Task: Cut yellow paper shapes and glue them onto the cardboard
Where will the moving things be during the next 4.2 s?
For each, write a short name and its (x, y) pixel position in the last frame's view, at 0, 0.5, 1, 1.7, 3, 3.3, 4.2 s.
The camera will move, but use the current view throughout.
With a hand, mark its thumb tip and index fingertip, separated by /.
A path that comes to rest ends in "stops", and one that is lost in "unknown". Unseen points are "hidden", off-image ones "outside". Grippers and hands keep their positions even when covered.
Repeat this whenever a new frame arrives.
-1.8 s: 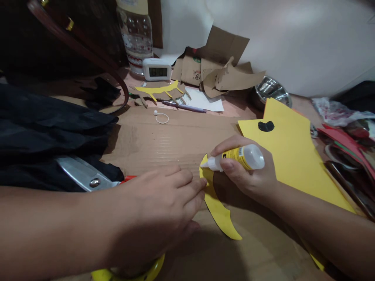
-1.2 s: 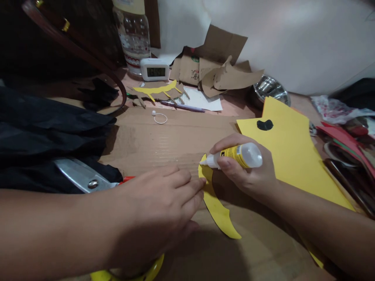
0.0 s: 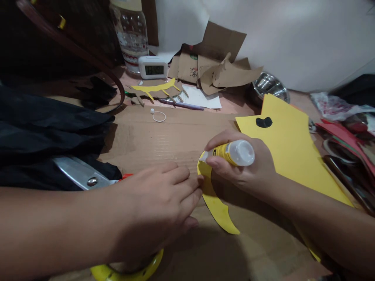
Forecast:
white glue bottle with yellow label: (229, 154) (240, 146) (238, 158) (252, 148) (238, 147) stops
left hand: (199, 214)/(200, 195) (190, 165)/(191, 167) (192, 178)/(195, 176) (195, 206)/(196, 195) (198, 206)/(202, 197) stops
right hand: (197, 158)/(208, 156) (223, 141)/(221, 147) (216, 158)/(216, 162) (237, 137)/(230, 150) (216, 143)/(225, 155) (214, 142)/(224, 154) (213, 143)/(221, 152)

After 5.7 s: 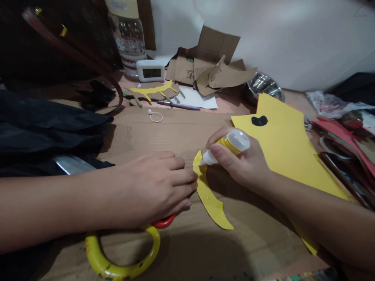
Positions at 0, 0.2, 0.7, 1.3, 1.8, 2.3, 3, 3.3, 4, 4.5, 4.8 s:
white glue bottle with yellow label: (227, 147) (227, 148) (226, 154) (226, 152) (225, 150) (226, 150) (223, 154) (222, 153) (224, 160) stops
left hand: (191, 204)/(192, 196) (191, 203)/(191, 195) (193, 202)/(193, 193) (190, 200)/(194, 189) (191, 200)/(192, 189) (190, 200)/(192, 191) (190, 200)/(191, 192) (190, 200)/(192, 191) (184, 172)/(185, 174) (180, 171)/(194, 173) (181, 171)/(194, 172)
right hand: (204, 147)/(211, 153) (203, 149)/(211, 156) (203, 155)/(210, 160) (202, 154)/(210, 157) (203, 151)/(210, 155) (204, 151)/(210, 155) (197, 158)/(204, 158) (197, 157)/(204, 157) (197, 168)/(205, 167) (198, 166)/(205, 166) (201, 163)/(205, 165)

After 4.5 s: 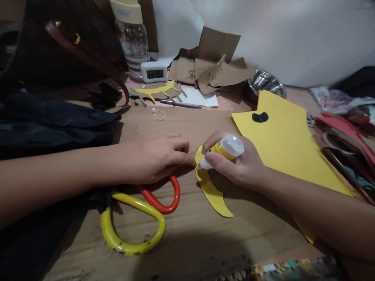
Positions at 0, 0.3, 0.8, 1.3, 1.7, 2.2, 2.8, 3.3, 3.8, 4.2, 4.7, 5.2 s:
white glue bottle with yellow label: (222, 151) (222, 150) (221, 148) (221, 150) (222, 158) (221, 155) (227, 157) (241, 162) (234, 167) (231, 167) (230, 170) (231, 173)
left hand: (183, 164)/(196, 166) (183, 164)/(196, 165) (185, 164)/(194, 165) (186, 165)/(193, 166) (186, 165)/(192, 165) (186, 164)/(194, 165) (187, 163)/(194, 164) (187, 179)/(196, 180) (190, 182)/(198, 183) (187, 183)/(196, 184) stops
right hand: (199, 157)/(205, 158) (201, 154)/(205, 156) (200, 150)/(204, 154) (197, 155)/(204, 157) (199, 164)/(206, 165) (196, 162)/(203, 161) (204, 162)/(211, 166) (230, 160)/(225, 165) (211, 173)/(217, 172) (208, 174)/(213, 173) (207, 177)/(214, 175) (207, 179)/(214, 178)

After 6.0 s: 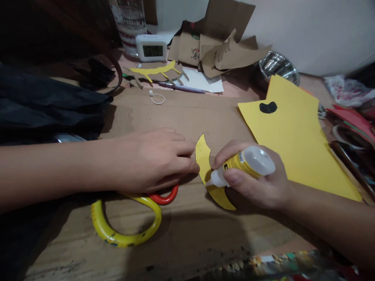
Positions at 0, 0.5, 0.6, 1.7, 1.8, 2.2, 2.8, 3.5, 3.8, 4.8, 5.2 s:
white glue bottle with yellow label: (243, 166) (247, 171) (253, 163) (250, 177) (260, 165) (254, 140) (262, 132) (231, 127) (228, 128) (225, 134) (226, 136)
left hand: (187, 175)/(195, 175) (187, 174)/(196, 175) (187, 174)/(197, 175) (189, 175)/(196, 174) (188, 175)/(196, 175) (186, 173)/(198, 173) (191, 162)/(193, 161) (188, 162)/(191, 163) (186, 171)/(187, 171) (182, 182)/(191, 177) (183, 182)/(191, 177)
right hand: (214, 175)/(218, 172) (219, 179)/(224, 180) (227, 169)/(226, 170) (220, 187)/(228, 188) (229, 175)/(231, 178) (241, 137)/(231, 145) (239, 127)/(234, 137) (208, 124)/(212, 137) (204, 128)/(209, 137) (201, 135)/(206, 141) (197, 140)/(206, 144)

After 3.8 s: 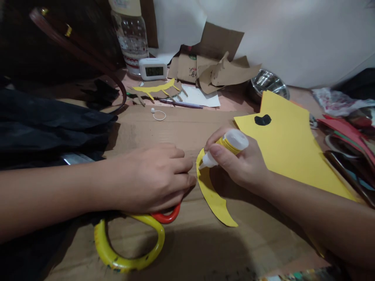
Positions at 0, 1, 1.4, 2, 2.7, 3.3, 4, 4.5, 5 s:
white glue bottle with yellow label: (226, 148) (224, 152) (224, 155) (226, 157) (224, 153) (224, 155) (224, 153) (246, 139) (229, 156)
left hand: (188, 188)/(189, 186) (184, 199)/(192, 193) (185, 199)/(192, 192) (185, 198)/(190, 192) (186, 197)/(189, 193) (186, 197)/(190, 192) (185, 196)/(188, 195) (188, 196)/(194, 192) (187, 196)/(196, 192)
right hand: (204, 147)/(209, 155) (201, 155)/(206, 158) (198, 160)/(206, 162) (198, 162)/(208, 163) (197, 157)/(206, 160) (197, 160)/(206, 161) (195, 158)/(207, 161) (220, 133)/(226, 146) (199, 161)/(212, 165)

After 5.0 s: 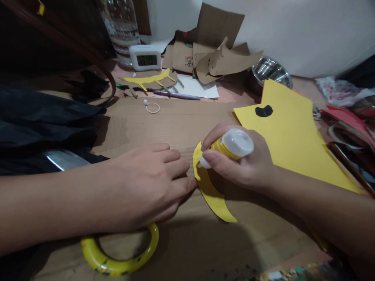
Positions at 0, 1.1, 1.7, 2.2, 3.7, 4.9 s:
white glue bottle with yellow label: (227, 148) (239, 129) (232, 133) (231, 133) (231, 132) (231, 141)
left hand: (182, 193)/(193, 188) (184, 199)/(191, 207) (183, 199)/(183, 210) (189, 198)/(183, 209) (190, 202)/(184, 209) (186, 204)/(188, 210)
right hand: (195, 155)/(209, 159) (213, 120)/(229, 141) (205, 131)/(226, 148) (206, 130)/(227, 147) (205, 127)/(218, 144) (200, 144)/(216, 155)

